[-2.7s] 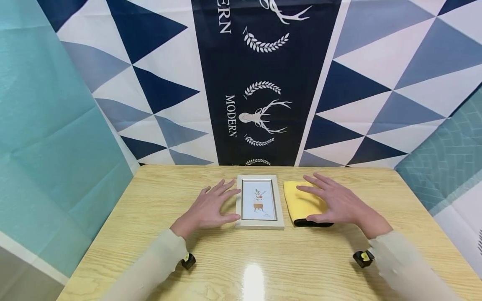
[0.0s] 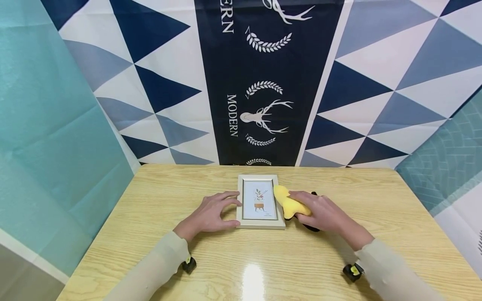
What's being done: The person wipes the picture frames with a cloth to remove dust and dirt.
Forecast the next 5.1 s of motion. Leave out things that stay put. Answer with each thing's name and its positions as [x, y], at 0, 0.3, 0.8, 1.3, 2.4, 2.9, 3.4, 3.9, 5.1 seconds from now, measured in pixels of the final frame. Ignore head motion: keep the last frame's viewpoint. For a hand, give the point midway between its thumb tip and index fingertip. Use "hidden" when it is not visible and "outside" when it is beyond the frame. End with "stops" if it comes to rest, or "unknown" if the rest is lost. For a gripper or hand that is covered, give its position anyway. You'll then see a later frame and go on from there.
yellow cloth with black trim: [295, 207] [289, 209] [287, 209] [286, 206] [282, 184] [281, 184] [282, 192] [284, 204] [285, 212]
right hand: [301, 204] [292, 214] [290, 218] [290, 212] [285, 188] [285, 190] [285, 197] [287, 211] [288, 219]

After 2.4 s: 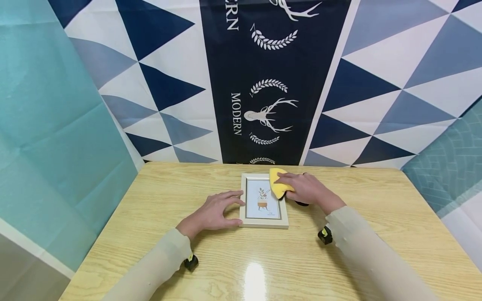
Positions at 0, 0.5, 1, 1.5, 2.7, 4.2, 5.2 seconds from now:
yellow cloth with black trim: [285, 183] [285, 184] [286, 191] [287, 203] [288, 212] [283, 184] [284, 193]
right hand: [289, 188] [289, 189] [289, 196] [291, 210] [292, 219] [287, 188] [289, 201]

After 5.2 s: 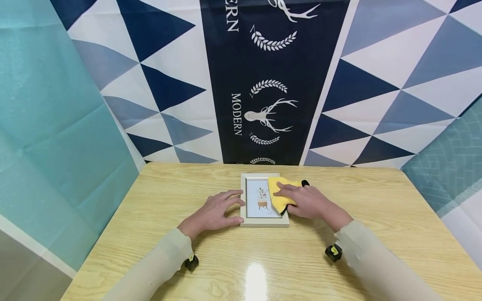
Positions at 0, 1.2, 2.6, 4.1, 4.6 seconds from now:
yellow cloth with black trim: [285, 193] [289, 206] [292, 178] [280, 181] [281, 183]
right hand: [289, 200] [294, 212] [300, 176] [286, 181] [286, 184]

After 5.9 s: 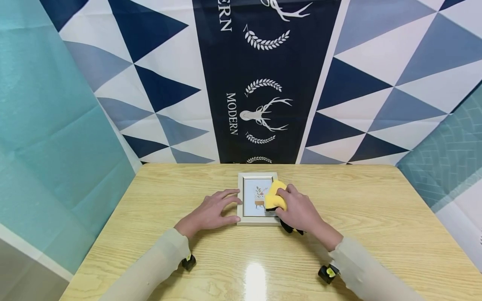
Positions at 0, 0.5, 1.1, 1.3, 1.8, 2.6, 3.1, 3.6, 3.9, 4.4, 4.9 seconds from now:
yellow cloth with black trim: [279, 200] [280, 199] [280, 194] [280, 190] [280, 184] [277, 179] [277, 184] [279, 190] [280, 194] [281, 199] [281, 199]
right hand: [287, 204] [287, 202] [286, 194] [286, 191] [285, 183] [284, 180] [285, 184] [286, 190] [287, 194] [288, 201] [289, 200]

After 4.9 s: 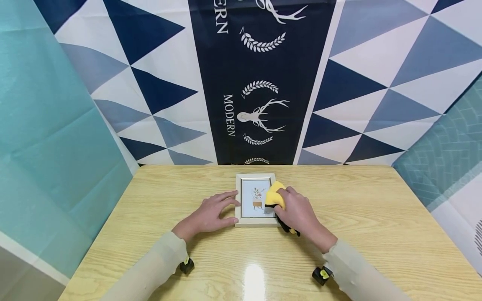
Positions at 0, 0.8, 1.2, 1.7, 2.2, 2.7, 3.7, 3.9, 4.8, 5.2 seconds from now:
yellow cloth with black trim: [279, 200] [278, 189] [277, 185] [276, 181] [280, 177] [280, 171] [271, 173] [270, 175] stops
right hand: [286, 201] [284, 188] [283, 184] [283, 179] [286, 176] [286, 170] [282, 175] [280, 176] [276, 180] [274, 180]

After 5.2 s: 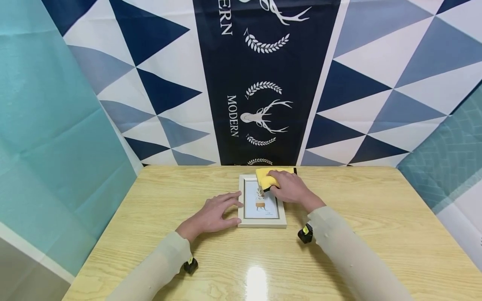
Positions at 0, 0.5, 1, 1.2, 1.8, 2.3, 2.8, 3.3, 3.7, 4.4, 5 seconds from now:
yellow cloth with black trim: [271, 179] [268, 177] [259, 177] [254, 177] [252, 177] [253, 176] [262, 176] [267, 176] [267, 177] [261, 176] [251, 177]
right hand: [277, 181] [272, 181] [260, 183] [256, 183] [253, 183] [257, 182] [265, 181] [274, 180] [272, 181] [262, 182] [251, 183]

